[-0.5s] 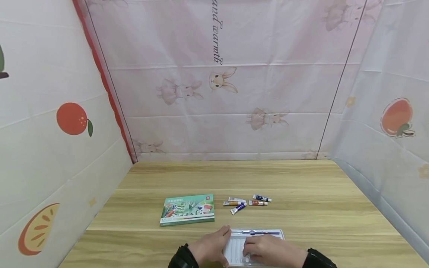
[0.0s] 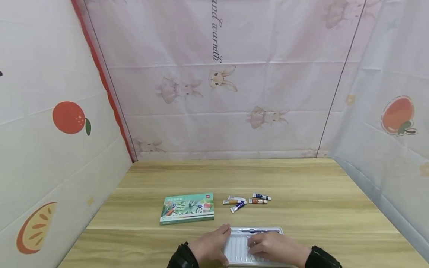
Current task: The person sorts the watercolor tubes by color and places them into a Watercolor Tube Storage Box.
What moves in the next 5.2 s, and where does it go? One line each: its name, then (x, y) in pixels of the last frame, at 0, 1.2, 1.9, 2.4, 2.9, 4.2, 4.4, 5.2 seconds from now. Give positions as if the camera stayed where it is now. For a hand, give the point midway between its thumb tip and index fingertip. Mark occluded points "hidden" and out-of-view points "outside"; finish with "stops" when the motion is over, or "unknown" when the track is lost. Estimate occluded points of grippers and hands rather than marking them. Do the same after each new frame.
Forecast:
white paint tube: (237, 198) (239, 197) (255, 214) (262, 218) (262, 220) (245, 240) (243, 245) (247, 247)
right hand: (247, 254) (238, 201) (254, 218) (256, 220) (256, 222) (240, 244) (238, 249) (243, 254)

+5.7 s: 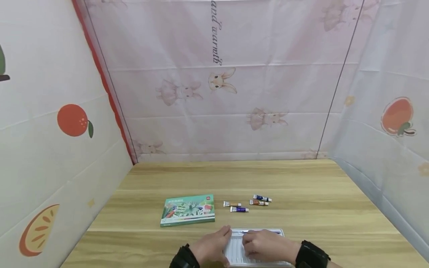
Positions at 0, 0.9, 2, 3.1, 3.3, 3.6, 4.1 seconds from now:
dark blue paint tube: (262, 198) (263, 205) (268, 212) (259, 222) (256, 228) (250, 238) (241, 253)
right hand: (242, 254) (261, 206) (262, 214) (253, 226) (251, 231) (244, 240) (235, 255)

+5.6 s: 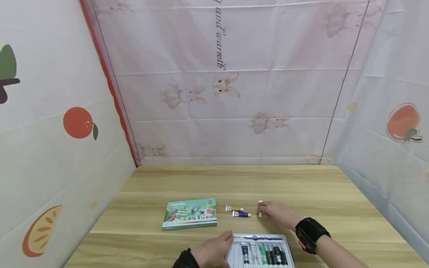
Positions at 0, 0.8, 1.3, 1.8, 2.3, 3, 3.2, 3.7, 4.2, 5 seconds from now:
brown paint tube: (260, 208) (264, 216) (262, 217) (257, 221) (247, 232) (237, 256) (236, 261) (241, 256) (240, 253) (242, 251)
right hand: (257, 214) (260, 215) (257, 217) (251, 222) (243, 233) (230, 258) (228, 267) (235, 260) (236, 261) (244, 220)

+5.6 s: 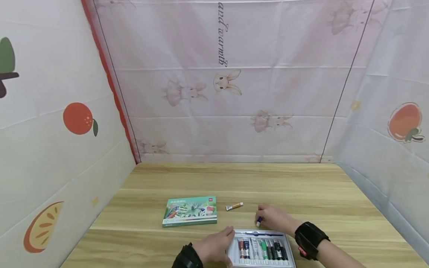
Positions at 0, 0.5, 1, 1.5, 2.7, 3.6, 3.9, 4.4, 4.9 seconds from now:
purple paint tube: (259, 219) (262, 219) (260, 219) (249, 231) (236, 252) (233, 246) stops
ochre yellow paint tube: (235, 206) (235, 206) (235, 206) (235, 206) (235, 206) (233, 206) (237, 209) (256, 220) (259, 220)
right hand: (254, 223) (256, 220) (254, 221) (242, 233) (231, 255) (235, 211) (236, 212) (250, 223) (253, 222)

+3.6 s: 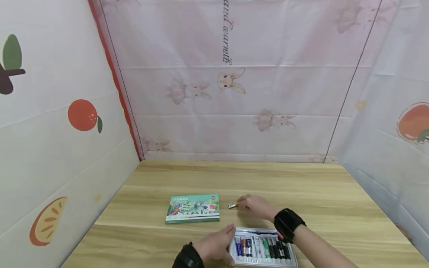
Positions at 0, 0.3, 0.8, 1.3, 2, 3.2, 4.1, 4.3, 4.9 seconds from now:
white plastic paint tray: (263, 248) (262, 247) (262, 247) (263, 244) (265, 239) (264, 239) (264, 238) (264, 238) (261, 234)
ochre yellow paint tube: (236, 205) (240, 207) (259, 219) (261, 219) (253, 219) (237, 243) (238, 240) (238, 240) (236, 230)
right hand: (238, 210) (238, 210) (253, 222) (256, 221) (247, 220) (231, 247) (236, 244) (236, 244) (260, 231)

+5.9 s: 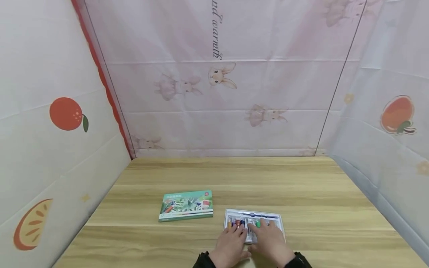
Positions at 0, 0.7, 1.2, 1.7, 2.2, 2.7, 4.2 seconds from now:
white plastic paint tray: (254, 228) (252, 226) (253, 224) (253, 224) (253, 224) (253, 225) (248, 214)
left hand: (247, 242) (246, 241) (242, 233) (241, 231) (243, 232) (244, 236) (245, 232)
right hand: (245, 236) (252, 233) (252, 232) (252, 232) (243, 232) (243, 232) (243, 223)

